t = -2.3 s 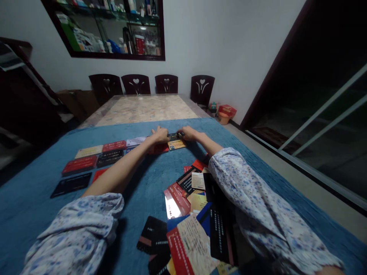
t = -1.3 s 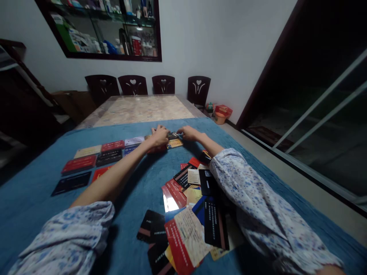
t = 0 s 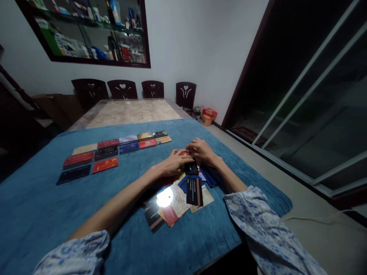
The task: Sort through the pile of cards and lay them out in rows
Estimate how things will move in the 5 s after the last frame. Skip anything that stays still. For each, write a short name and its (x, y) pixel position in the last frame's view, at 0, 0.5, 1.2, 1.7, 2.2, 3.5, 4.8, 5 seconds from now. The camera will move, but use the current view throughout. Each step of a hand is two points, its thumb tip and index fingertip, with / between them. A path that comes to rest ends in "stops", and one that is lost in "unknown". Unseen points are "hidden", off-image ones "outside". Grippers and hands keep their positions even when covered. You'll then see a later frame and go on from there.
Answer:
glossy dark navy card: (191, 167) (186, 163) (183, 161) (182, 159) (181, 154) (181, 152) (180, 154) (179, 155)
left hand: (180, 169)/(196, 164) (177, 168)/(185, 165) (174, 165)/(178, 164) (173, 164)/(174, 165) (172, 154)/(177, 155) (172, 158)/(177, 147) (171, 160)/(175, 154) (171, 161)/(174, 154)
right hand: (189, 152)/(187, 151) (189, 156)/(188, 156) (186, 168)/(184, 160) (187, 163)/(187, 162) (190, 153)/(186, 153) (188, 158)/(183, 146) (186, 160)/(184, 151) (184, 161)/(182, 152)

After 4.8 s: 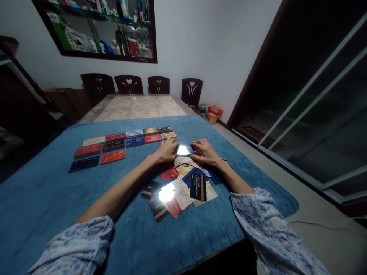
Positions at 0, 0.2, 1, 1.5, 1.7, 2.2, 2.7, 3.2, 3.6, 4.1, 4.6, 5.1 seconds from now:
glossy dark navy card: (184, 150) (184, 151) (171, 156) (154, 160) (144, 161) (120, 164) (97, 164) (90, 165) (89, 165) (87, 166) (88, 164) (83, 164)
left hand: (175, 155)/(180, 149) (175, 156)/(179, 149) (163, 162)/(167, 154) (144, 166)/(149, 157) (135, 167)/(140, 157) (110, 171)/(117, 159) (88, 171)/(96, 159) (81, 173)/(88, 162) (79, 175)/(88, 164) (79, 175)/(87, 166) (79, 173)/(85, 167) (77, 172)/(83, 169)
right hand: (190, 156)/(188, 147) (189, 157)/(187, 148) (177, 162)/(176, 153) (160, 165)/(159, 154) (151, 166)/(150, 156) (129, 169)/(129, 158) (108, 167)/(107, 156) (99, 170)/(101, 160) (98, 170)/(102, 163) (97, 170)/(99, 163) (96, 169)/(98, 164) (96, 167)/(97, 165)

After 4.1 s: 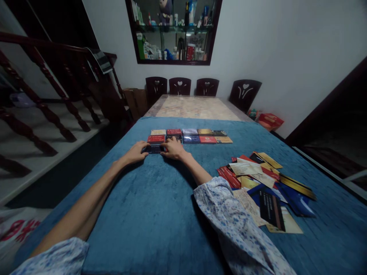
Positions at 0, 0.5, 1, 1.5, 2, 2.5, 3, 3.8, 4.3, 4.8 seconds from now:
black card with cream back: (245, 168) (245, 168) (245, 168) (245, 168) (245, 168) (245, 168) (245, 168) (248, 165) (246, 160) (244, 156)
left hand: (148, 154)/(152, 149) (148, 152)/(150, 149) (149, 151)/(151, 150) (163, 151)/(164, 153) (188, 159)/(193, 161) (214, 161)/(218, 163) (235, 170)/(231, 169) (236, 169)/(231, 169) (230, 158)/(230, 160) (225, 153)/(229, 156)
right hand: (161, 154)/(160, 148) (160, 153)/(160, 149) (162, 151)/(161, 149) (178, 145)/(175, 147) (207, 150)/(203, 152) (238, 158)/(234, 158) (247, 167)/(241, 164) (246, 171)/(240, 163) (249, 162)/(244, 163) (247, 157)/(247, 161)

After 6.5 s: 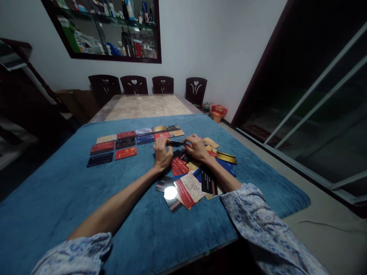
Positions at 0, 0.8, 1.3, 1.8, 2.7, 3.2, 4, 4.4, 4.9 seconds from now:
black card with cream back: (176, 144) (175, 146) (173, 146) (173, 146) (176, 147) (178, 143) (177, 128) (176, 125) (174, 126)
left hand: (168, 146)/(171, 145) (165, 148)/(170, 142) (165, 153)/(168, 142) (167, 153)/(169, 142) (171, 153)/(172, 144) (172, 150)/(173, 142) (171, 135)/(171, 129) (169, 131)/(170, 128) (168, 130)/(169, 128)
right hand: (184, 144)/(181, 144) (184, 146)/(178, 142) (184, 148)/(177, 141) (183, 149)/(177, 140) (183, 151)/(180, 141) (184, 148)/(182, 139) (183, 132)/(181, 128) (182, 129)/(179, 126) (180, 129)/(177, 126)

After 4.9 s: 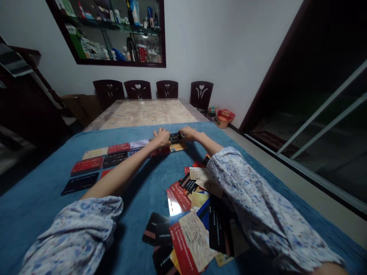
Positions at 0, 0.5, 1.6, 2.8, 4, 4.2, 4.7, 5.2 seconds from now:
black card with cream back and gold lettering: (200, 174) (200, 174) (200, 174) (200, 174) (200, 174) (199, 171) (198, 166) (196, 164)
left hand: (169, 142)/(170, 139) (167, 145)/(169, 143) (168, 141)/(171, 140) (178, 156)/(182, 156) (194, 176)/(196, 174) (195, 175)/(196, 174) (191, 165)/(193, 168) (186, 164)/(190, 165)
right hand: (182, 140)/(180, 137) (182, 141)/(179, 139) (184, 140)/(177, 138) (195, 148)/(189, 149) (199, 170)/(198, 170) (199, 174)/(199, 172) (206, 167)/(200, 167) (205, 167)/(202, 168)

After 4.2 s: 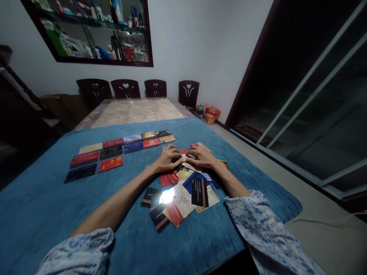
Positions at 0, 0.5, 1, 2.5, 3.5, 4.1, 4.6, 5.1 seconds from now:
black card with cream back and gold lettering: (186, 158) (185, 154) (184, 152) (174, 144) stops
left hand: (182, 160)/(183, 160) (178, 152)/(180, 156) (175, 152)/(178, 153) (170, 147)/(173, 141) (164, 147)/(167, 147) (162, 150)/(167, 143) (164, 153)/(167, 142) (168, 153)/(169, 141)
right hand: (186, 159)/(186, 158) (192, 154)/(187, 155) (191, 154)/(189, 155) (176, 143)/(172, 141) (182, 147)/(177, 143) (183, 150)/(176, 142) stops

